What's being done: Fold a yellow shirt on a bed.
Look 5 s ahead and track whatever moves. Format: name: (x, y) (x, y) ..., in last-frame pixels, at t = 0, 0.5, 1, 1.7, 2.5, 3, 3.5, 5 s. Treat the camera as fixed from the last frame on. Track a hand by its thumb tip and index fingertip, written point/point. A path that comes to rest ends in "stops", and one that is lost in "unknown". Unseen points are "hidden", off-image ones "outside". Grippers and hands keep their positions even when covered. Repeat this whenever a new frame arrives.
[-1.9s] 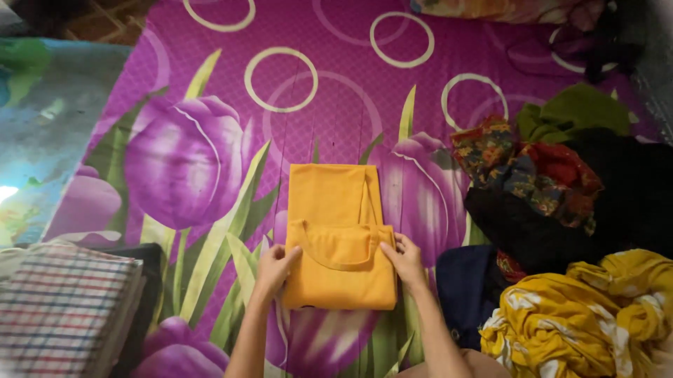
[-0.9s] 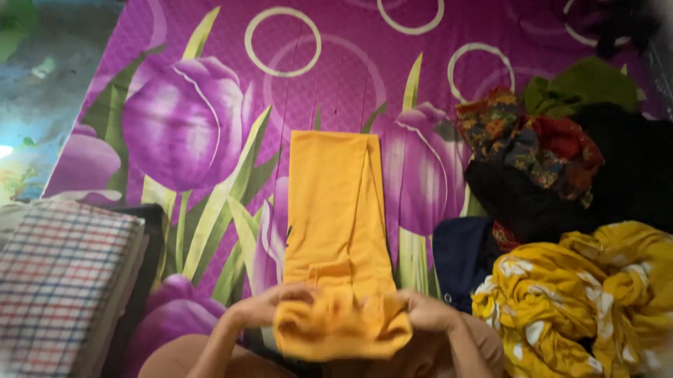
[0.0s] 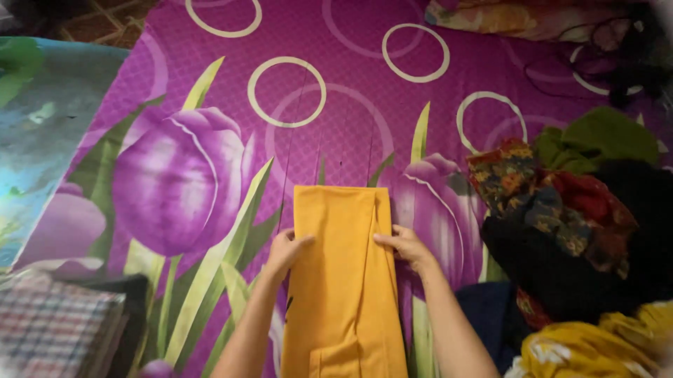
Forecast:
yellow printed shirt: (343, 283) (339, 245) (339, 314) (343, 317) (338, 309) stops
left hand: (306, 237)/(293, 229) (306, 183)/(309, 173) (284, 294)/(298, 297) (309, 263)/(312, 259) (301, 251)/(324, 246) (301, 258)/(321, 255) (300, 255)/(309, 257) (309, 270)/(297, 244)
right hand: (376, 237)/(375, 230) (379, 182)/(374, 168) (401, 303)/(383, 297) (383, 262)/(393, 249) (382, 252)/(364, 247) (377, 252)/(373, 240) (372, 250)/(382, 240) (364, 269)/(374, 248)

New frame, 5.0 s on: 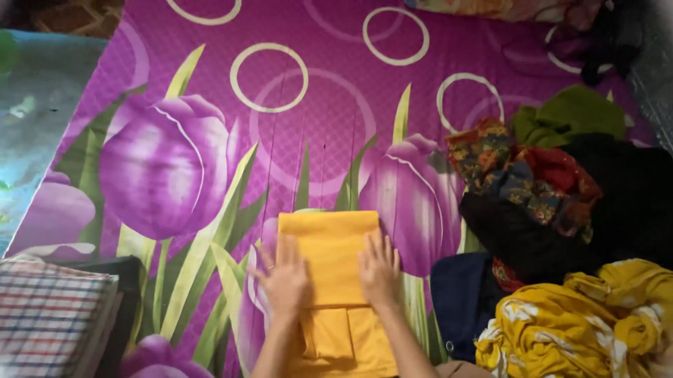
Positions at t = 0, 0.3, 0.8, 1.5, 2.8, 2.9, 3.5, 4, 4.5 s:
yellow printed shirt: (333, 292) (336, 296) (338, 286) (335, 302) (337, 302) (340, 310) (341, 310) (336, 310) (333, 317)
left hand: (306, 256)/(293, 232) (296, 274)/(276, 250) (294, 272)/(294, 252) (335, 300)/(333, 273) (301, 307)/(272, 292) (302, 312)/(291, 292) (276, 352)/(293, 329) (288, 310)/(278, 307) (332, 327)/(318, 286)
right hand: (360, 253)/(369, 233) (375, 276)/(384, 243) (371, 247)/(365, 238) (343, 284)/(348, 259) (370, 288)/(370, 270) (375, 297)/(372, 276) (416, 331)/(396, 318) (390, 297)/(394, 291) (342, 308)/(346, 275)

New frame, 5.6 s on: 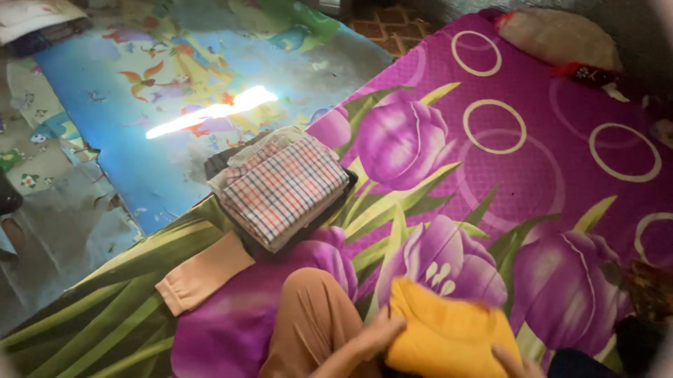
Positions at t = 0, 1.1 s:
yellow printed shirt: (450, 334) (292, 157)
left hand: (402, 321)/(395, 311) (297, 170)/(290, 149)

